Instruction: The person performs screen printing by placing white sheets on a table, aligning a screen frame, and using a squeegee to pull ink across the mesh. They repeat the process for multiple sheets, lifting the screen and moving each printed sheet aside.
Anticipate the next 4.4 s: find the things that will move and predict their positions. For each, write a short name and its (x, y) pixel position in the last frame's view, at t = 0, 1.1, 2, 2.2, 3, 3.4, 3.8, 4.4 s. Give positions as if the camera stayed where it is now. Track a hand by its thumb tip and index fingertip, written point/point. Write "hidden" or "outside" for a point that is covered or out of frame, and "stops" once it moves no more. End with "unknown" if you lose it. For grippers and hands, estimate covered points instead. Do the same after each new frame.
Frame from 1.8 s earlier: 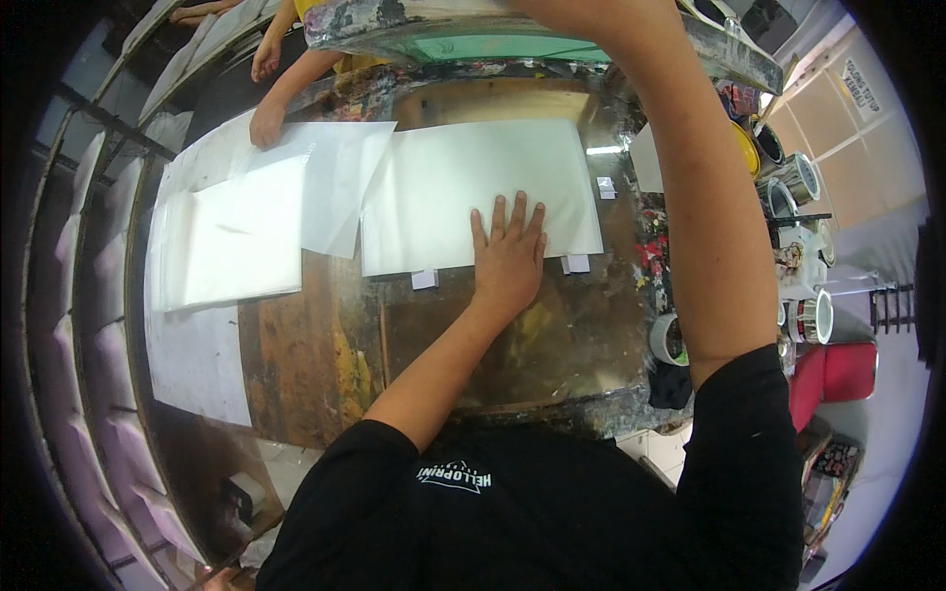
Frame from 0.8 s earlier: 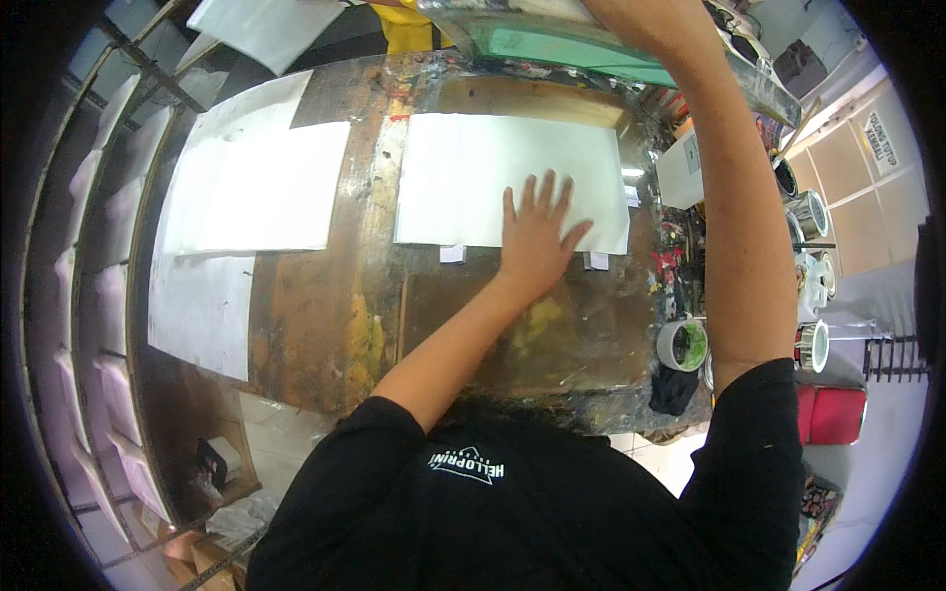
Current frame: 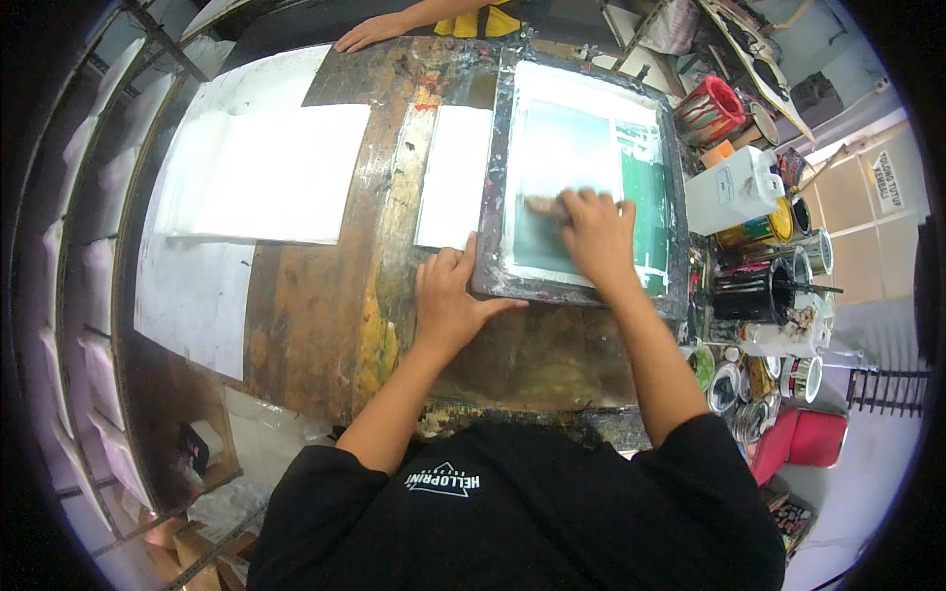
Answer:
screen printing frame with green mesh: (585, 183) (607, 169) (670, 74) (685, 84) (681, 68) (675, 71) (682, 78) (588, 181)
wooden squeegee: (565, 208) (613, 202) (681, 12) (687, 12) hidden hidden hidden (570, 269)
translucent white sheet: (461, 177) (461, 177) (534, 174) (444, 155) (482, 52) (482, 52) hidden hidden
translucent white sheet: hidden hidden (466, 232) (466, 232) (542, 187) (540, 193) (540, 190) (457, 177)
left hand: (519, 309)/(470, 235) (555, 244)/(480, 163) (390, 159)/(381, 126) (423, 155)/(397, 112) (599, 243)/(600, 216) (604, 259)/(606, 225) (604, 237)/(587, 188) (518, 306)/(467, 235)
right hand: (567, 225)/(566, 199) (584, 201)/(636, 190) outside/(681, 29) outside/(680, 46) outside outside outside/(674, 35) (569, 283)/(565, 254)

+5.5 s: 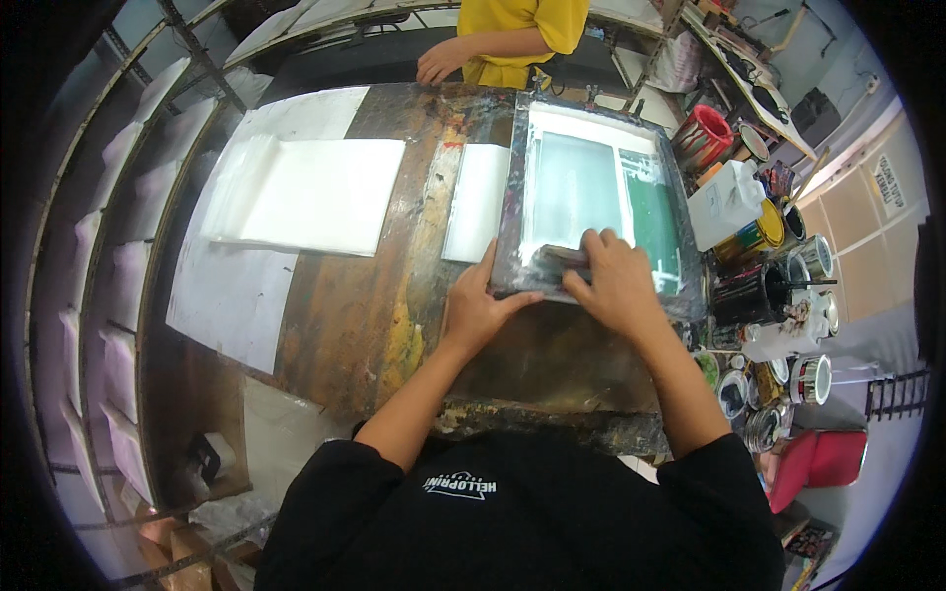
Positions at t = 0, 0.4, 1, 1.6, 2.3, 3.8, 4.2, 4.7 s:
screen printing frame with green mesh: (597, 197) (632, 139) (644, 99) (652, 106) (648, 100) (591, 206) (589, 198) (595, 197)
wooden squeegee: (579, 260) (626, 91) hidden hidden hidden (569, 260) (575, 127) (575, 249)
translucent white sheet: (479, 202) (479, 202) (544, 195) (473, 156) (473, 156) hidden hidden hidden
translucent white sheet: hidden hidden (485, 249) (554, 221) (556, 218) (481, 204) stops
left hand: (542, 293)/(496, 231) (497, 229)/(459, 182) (428, 181)/(417, 155) (595, 271)/(595, 240) (606, 259)/(604, 239) (533, 319)/(490, 256) (534, 322)/(489, 247) (536, 305)/(493, 243)
right hand: (570, 263)/(595, 248) (591, 81)/(641, 103) (597, 13)/(644, 59) (590, 3)/(642, 49) outside/(627, 16) (574, 274)/(572, 252) (575, 136)/(574, 122) (572, 256)/(586, 238)

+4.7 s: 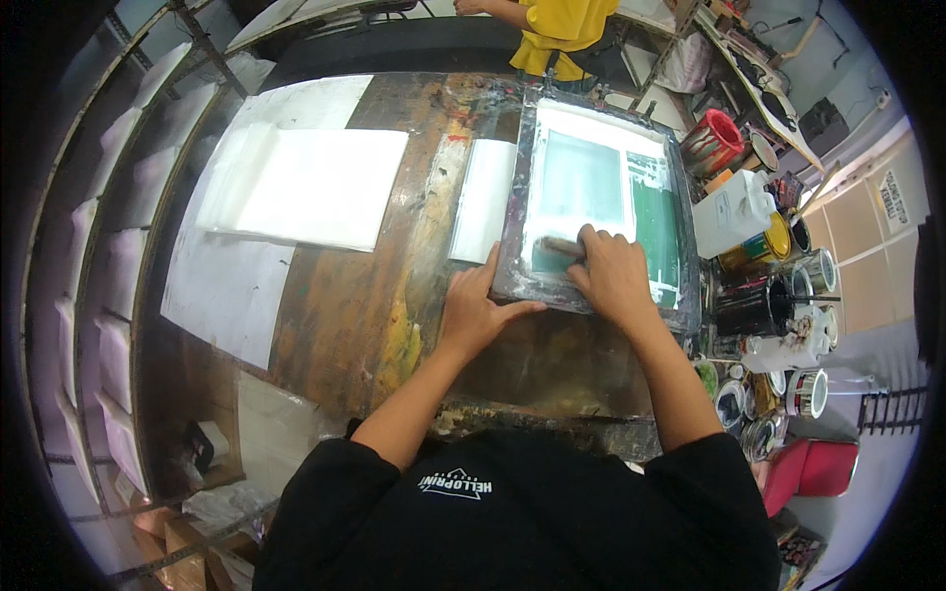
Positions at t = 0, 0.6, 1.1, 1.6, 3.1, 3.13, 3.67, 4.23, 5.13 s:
screen printing frame with green mesh: (603, 199) (647, 113) (656, 104) (669, 113) (663, 114) (663, 114) (601, 205) (594, 199) (645, 140)
wooden squeegee: (579, 251) (637, 57) (641, 40) hidden hidden hidden (576, 287) (583, 118) (648, 98)
translucent white sheet: (485, 201) (559, 214) (571, 216) (456, 169) hidden hidden hidden hidden hidden
translucent white sheet: hidden hidden hidden (584, 222) (565, 223) (565, 223) (488, 198) stops
left hand: (538, 308)/(496, 242) (472, 244)/(452, 211) (495, 225)/(484, 191) (516, 208)/(512, 175) (618, 263)/(609, 225) (616, 252)/(602, 211) (533, 319)/(492, 248) (530, 323)/(493, 245) (496, 225)/(469, 192)
right hand: (576, 259)/(592, 241) (606, 42)/(658, 70) (614, 17)/(659, 67) (609, 17)/(655, 59) outside/(654, 45) (606, 6)/(653, 52) (576, 301)/(574, 272) (584, 132)/(582, 116) (612, 85)/(660, 108)

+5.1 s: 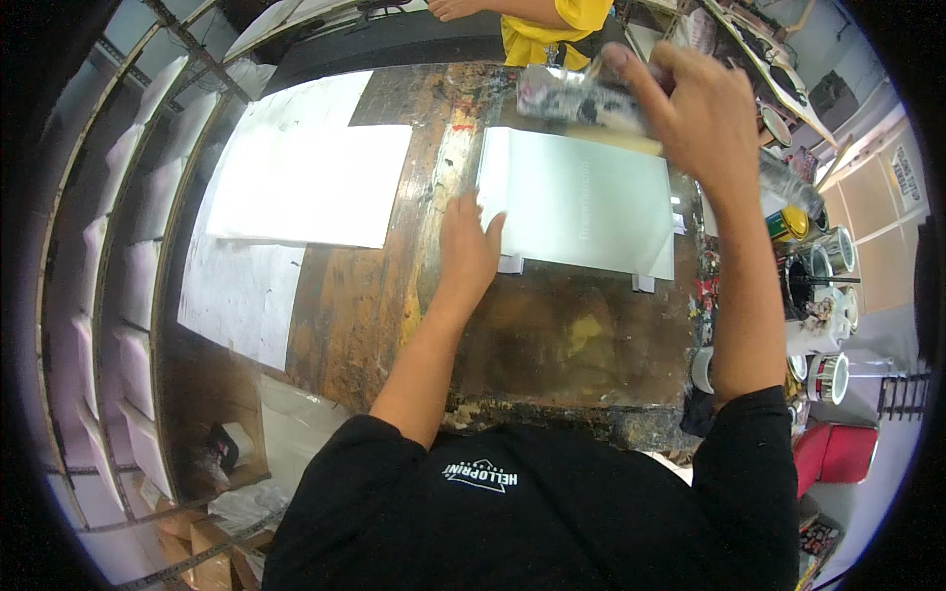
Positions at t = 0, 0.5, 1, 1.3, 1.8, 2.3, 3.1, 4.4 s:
screen printing frame with green mesh: (650, 118) (652, 76) (678, 98) (679, 83) (666, 81) (665, 148) (606, 185) (655, 73)
wooden squeegee: (650, 74) hidden hidden hidden hidden (639, 94) (588, 143) (647, 26)
translucent white sheet: (576, 201) (577, 199) (548, 164) (480, 126) (480, 126) (480, 126) hidden hidden
translucent white sheet: hidden hidden (589, 251) (589, 203) (581, 205) (586, 209) (586, 209) (575, 198)
left hand: (505, 214)/(476, 182) (492, 225)/(483, 237) (401, 150)/(380, 151) (629, 270)/(633, 239) (656, 318)/(655, 258) (577, 193)/(498, 126) (546, 317)/(503, 243) (485, 239)/(460, 207)
right hand: (611, 62)/(665, 84) outside/(677, 50) (612, 12)/(663, 50) outside/(666, 29) outside/(668, 27) (593, 90)/(648, 97) (591, 153)/(591, 139) (612, 19)/(663, 47)

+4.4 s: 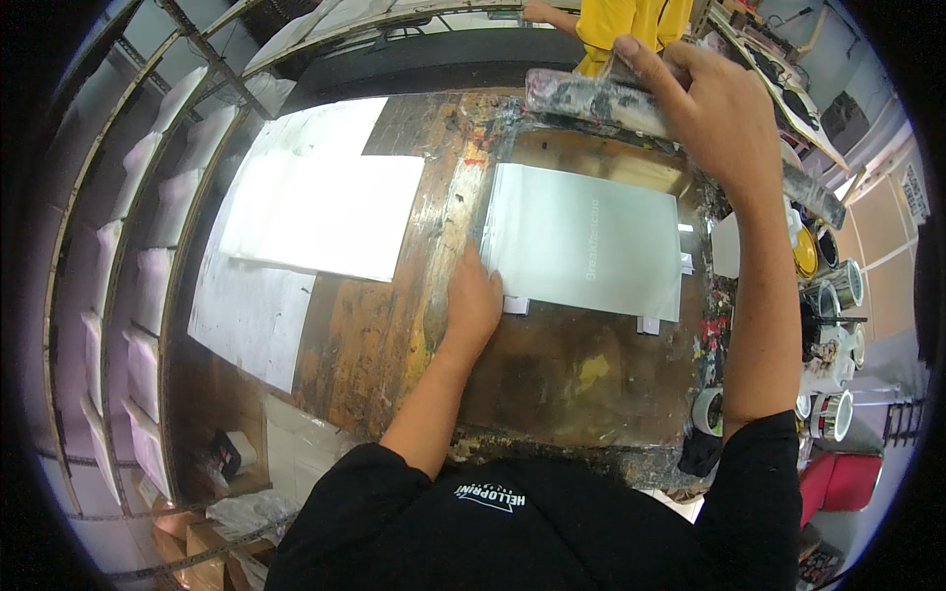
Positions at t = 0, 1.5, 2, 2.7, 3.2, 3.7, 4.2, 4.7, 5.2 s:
screen printing frame with green mesh: (665, 118) (681, 119) (687, 128) (636, 223) (617, 228) (616, 221) (635, 223) (670, 117) (640, 117)
wooden squeegee: (658, 68) hidden hidden (619, 231) (595, 244) (602, 162) (615, 268) (656, 52) hidden
translucent white sheet: (582, 239) (516, 183) (516, 183) hidden hidden hidden hidden hidden hidden
translucent white sheet: hidden (587, 250) (585, 240) (510, 226) (510, 226) (510, 226) (510, 226) (591, 244) (526, 205)
left hand: (493, 275)/(469, 243) (649, 375)/(659, 300) (658, 368)/(669, 288) (572, 285)/(511, 201) (545, 351)/(514, 284) (548, 348)/(511, 274) (561, 287)/(515, 226) (507, 256)/(489, 237) (446, 171)/(435, 162)
right hand: (621, 63)/(675, 88) outside/(674, 42) (618, 19)/(672, 64) (605, 244)/(633, 203) (597, 260)/(597, 236) (602, 174)/(604, 160) (592, 271)/(638, 254) (625, 46)/(677, 79) (660, 39)/(693, 53)

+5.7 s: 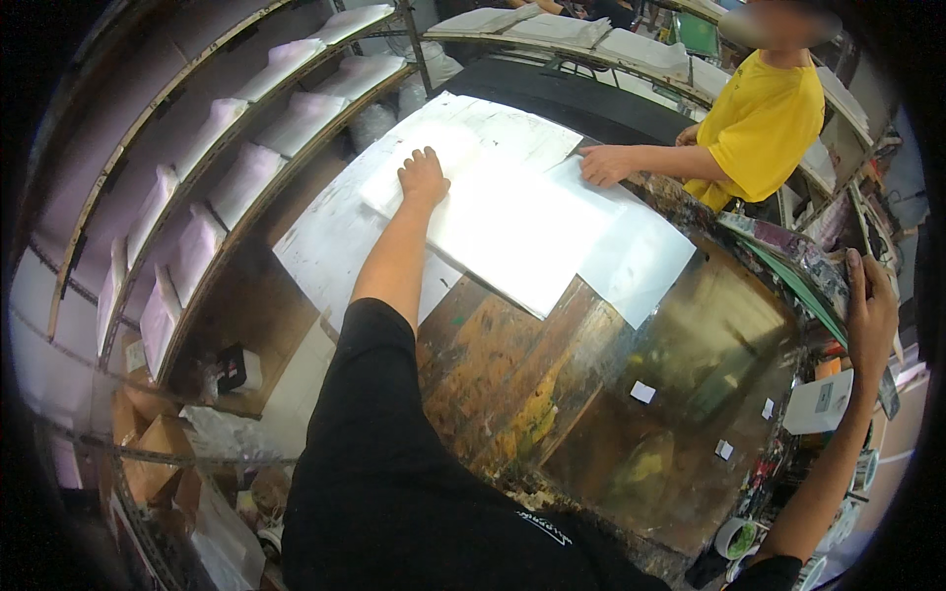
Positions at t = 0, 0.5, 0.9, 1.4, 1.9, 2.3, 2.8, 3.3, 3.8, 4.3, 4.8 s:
screen printing frame with green mesh: (806, 281) (802, 274) (806, 277) (839, 315) (838, 307) (844, 288) (841, 288) (842, 292) (837, 295) (837, 305) (845, 288)
wooden squeegee: hidden hidden hidden (843, 273) (845, 222) hidden hidden hidden hidden hidden hidden
stack of white sheets: (480, 222) (493, 225) (486, 219) (485, 211) (442, 88) (624, 189) (675, 327) (684, 335) (688, 338) (686, 339) (697, 346)
left hand: (443, 183)/(424, 147) (449, 178)/(433, 148) (448, 178)/(437, 155) (441, 165)/(425, 134) (427, 32)/outside (602, 93)/(573, 81) (622, 273)/(614, 262) (631, 279)/(626, 265) (639, 283)/(637, 265) (642, 287)/(635, 267) (717, 312)/(720, 267)
right hand: (856, 260)/(865, 272) (862, 257)/(868, 263) (849, 253)/(858, 277) (836, 253)/(847, 286) (834, 217)/(835, 237) (847, 187)/(842, 210) (852, 188)/(849, 219) (859, 192)/(859, 234) (857, 193)/(859, 219) (857, 189)/(860, 222) (859, 187)/(857, 232)

